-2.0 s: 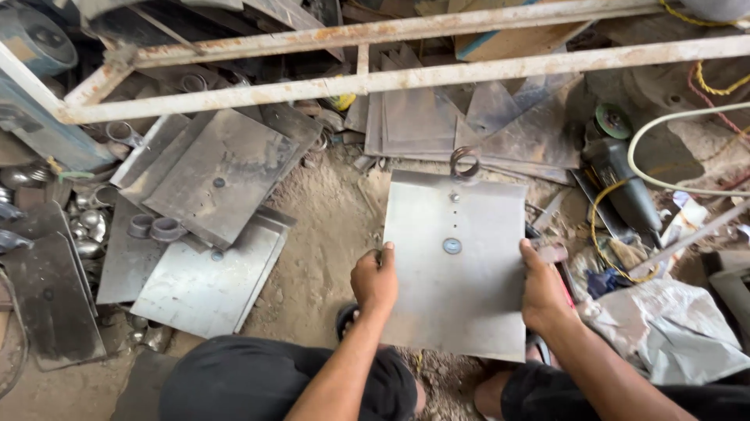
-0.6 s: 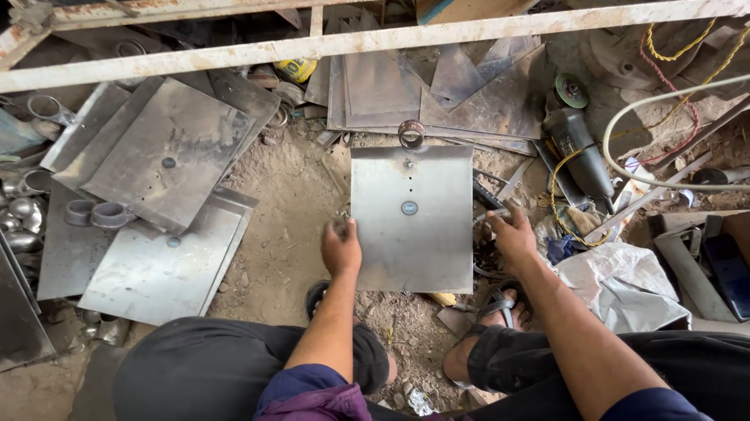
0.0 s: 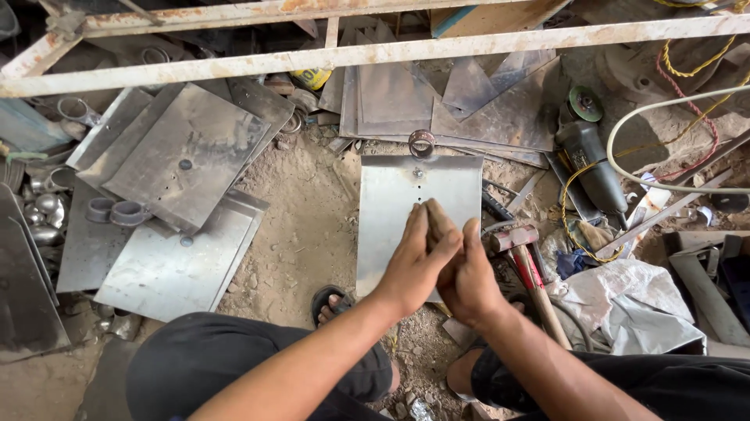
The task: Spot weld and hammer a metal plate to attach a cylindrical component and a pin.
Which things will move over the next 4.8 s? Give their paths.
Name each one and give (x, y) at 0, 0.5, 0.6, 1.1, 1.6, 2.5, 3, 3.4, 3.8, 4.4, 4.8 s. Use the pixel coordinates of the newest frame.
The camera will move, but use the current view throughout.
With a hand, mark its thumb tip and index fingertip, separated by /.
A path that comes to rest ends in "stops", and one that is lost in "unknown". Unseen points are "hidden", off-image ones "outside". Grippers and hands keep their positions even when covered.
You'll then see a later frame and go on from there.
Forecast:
left hand: (455, 234)/(421, 202) (427, 264)/(414, 208) (418, 273)/(413, 207) (415, 359)/(447, 264) (449, 352)/(426, 222) (414, 268)/(447, 285) (402, 221)/(418, 240) (455, 266)/(441, 317) (455, 268)/(447, 307) (392, 217)/(406, 207) (357, 225)/(374, 221)
right hand: (476, 218)/(426, 205) (487, 248)/(423, 214) (494, 256)/(428, 214) (565, 361)/(436, 246) (531, 356)/(435, 224) (432, 268)/(436, 318) (460, 219)/(441, 244) (458, 226)/(400, 270) (465, 237)/(416, 277) (508, 184)/(494, 194) (511, 204)/(502, 210)

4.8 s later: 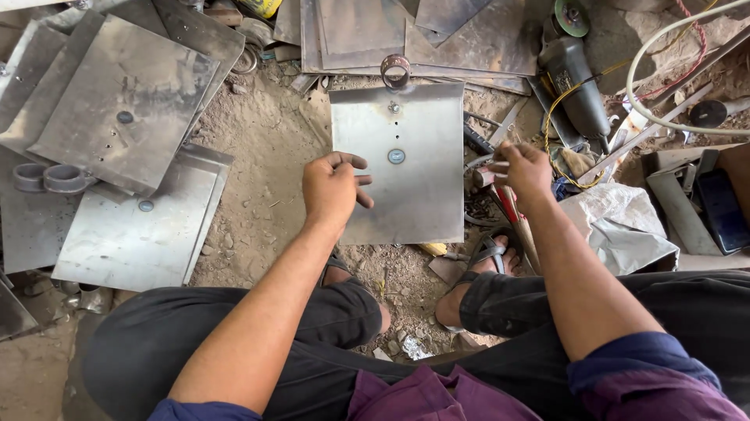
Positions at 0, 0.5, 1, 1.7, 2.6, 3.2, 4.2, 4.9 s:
shiny steel plate with welded ring: (398, 165) (398, 165) (398, 165) (397, 172) (398, 183) (351, 181) (368, 182) (392, 179)
left hand: (347, 170)/(364, 166) (354, 160)/(356, 144) (358, 159)/(363, 146) (345, 177)/(326, 177) (351, 165)/(343, 188) (358, 186)/(380, 196) (371, 188)/(388, 195) (371, 167)/(388, 183)
right hand: (507, 142)/(497, 150) (470, 213)/(475, 203) (473, 207)/(482, 203) (476, 179)/(470, 179) (486, 155)/(478, 155) (405, 144)/(402, 139) (402, 144)/(402, 139) (417, 138)/(410, 139)

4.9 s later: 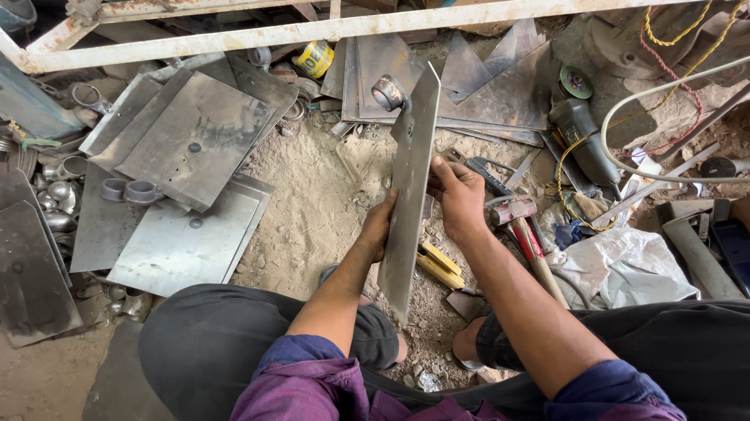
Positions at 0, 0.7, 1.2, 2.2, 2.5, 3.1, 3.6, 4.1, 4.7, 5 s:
shiny steel plate with welded ring: (410, 189) (425, 203) (413, 197) (415, 215) (418, 209) (418, 209) (417, 210) (418, 207) stops
sledge hammer with red and wood handle: (530, 246) (530, 246) (530, 246) (530, 246) (530, 246) (530, 246) (530, 246) (534, 246) (580, 252) (581, 257)
left hand: (392, 190)/(406, 207) (395, 196)/(399, 213) (386, 192)/(392, 208) (381, 204)/(367, 221) (381, 197)/(368, 213) stops
right hand: (434, 162)/(428, 163) (450, 179)/(439, 180) (461, 158)/(429, 165) (473, 182)/(452, 187) (472, 184)/(448, 186) (483, 177)/(456, 183) (535, 201)/(527, 203) (526, 253)/(543, 231) (567, 251)/(580, 234) (531, 256)/(534, 249)

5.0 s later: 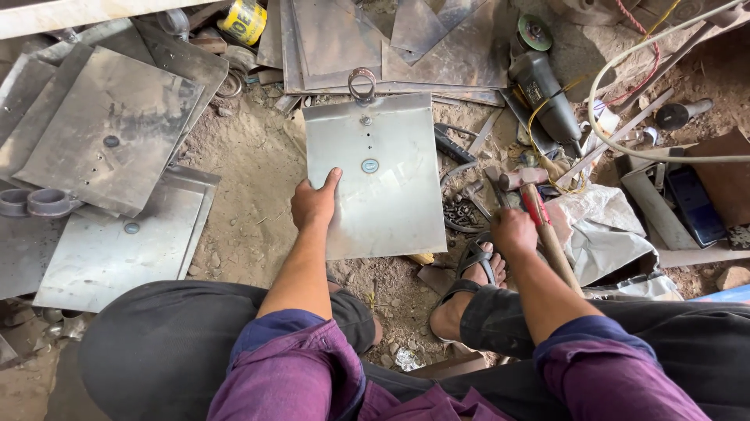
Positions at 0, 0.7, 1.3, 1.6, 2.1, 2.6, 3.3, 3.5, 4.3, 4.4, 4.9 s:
small hammer with thin metal handle: (491, 218) (503, 202) (416, 167) (411, 159) (412, 163) (412, 168) (495, 172) (505, 197) (513, 214) stops
right hand: (493, 217)/(495, 209) (501, 208)/(506, 209) (421, 175)/(431, 181) (415, 171)/(424, 179) (416, 171)/(425, 182) (417, 171)/(423, 181) (489, 172)/(494, 173) (503, 201)/(509, 192) (454, 143)/(456, 135) (427, 141)/(428, 130) (373, 178)/(381, 149)

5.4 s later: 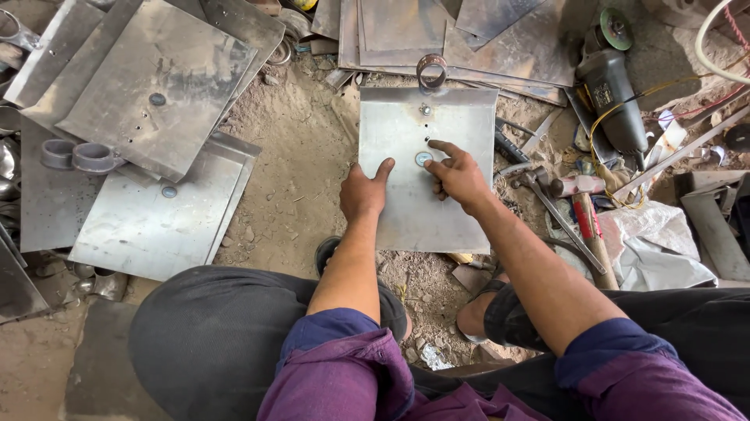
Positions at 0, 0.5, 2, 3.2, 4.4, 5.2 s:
right hand: (425, 163)/(429, 146) (468, 137)/(480, 110) (505, 217)/(509, 211) (434, 137)/(431, 132) (547, 148)/(549, 147) (503, 140)/(516, 132)

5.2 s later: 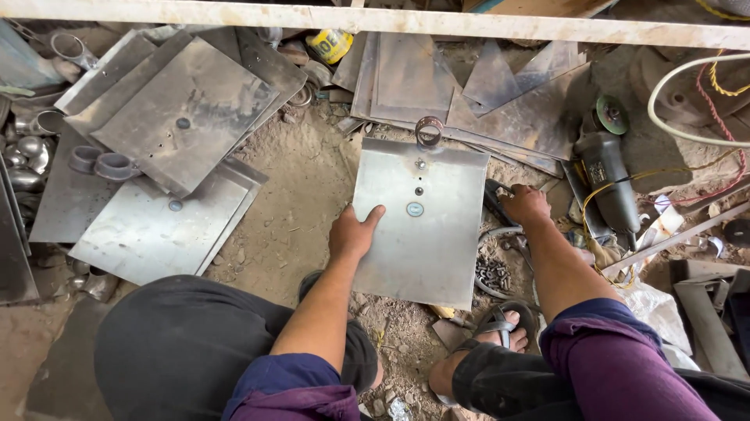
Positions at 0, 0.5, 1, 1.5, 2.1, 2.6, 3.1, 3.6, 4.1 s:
black and yellow welding electrode holder: (498, 199) (513, 203) (527, 219) (451, 222) (520, 215) (454, 213) (487, 201) (609, 211) (493, 198)
right hand: (499, 198)/(513, 191) (514, 198)/(518, 204) (548, 208)/(532, 213) (452, 249)/(479, 200) (523, 261)/(534, 195) (447, 241)/(472, 201) (495, 204)/(491, 189) (604, 251)/(620, 196) (492, 218)/(498, 181)

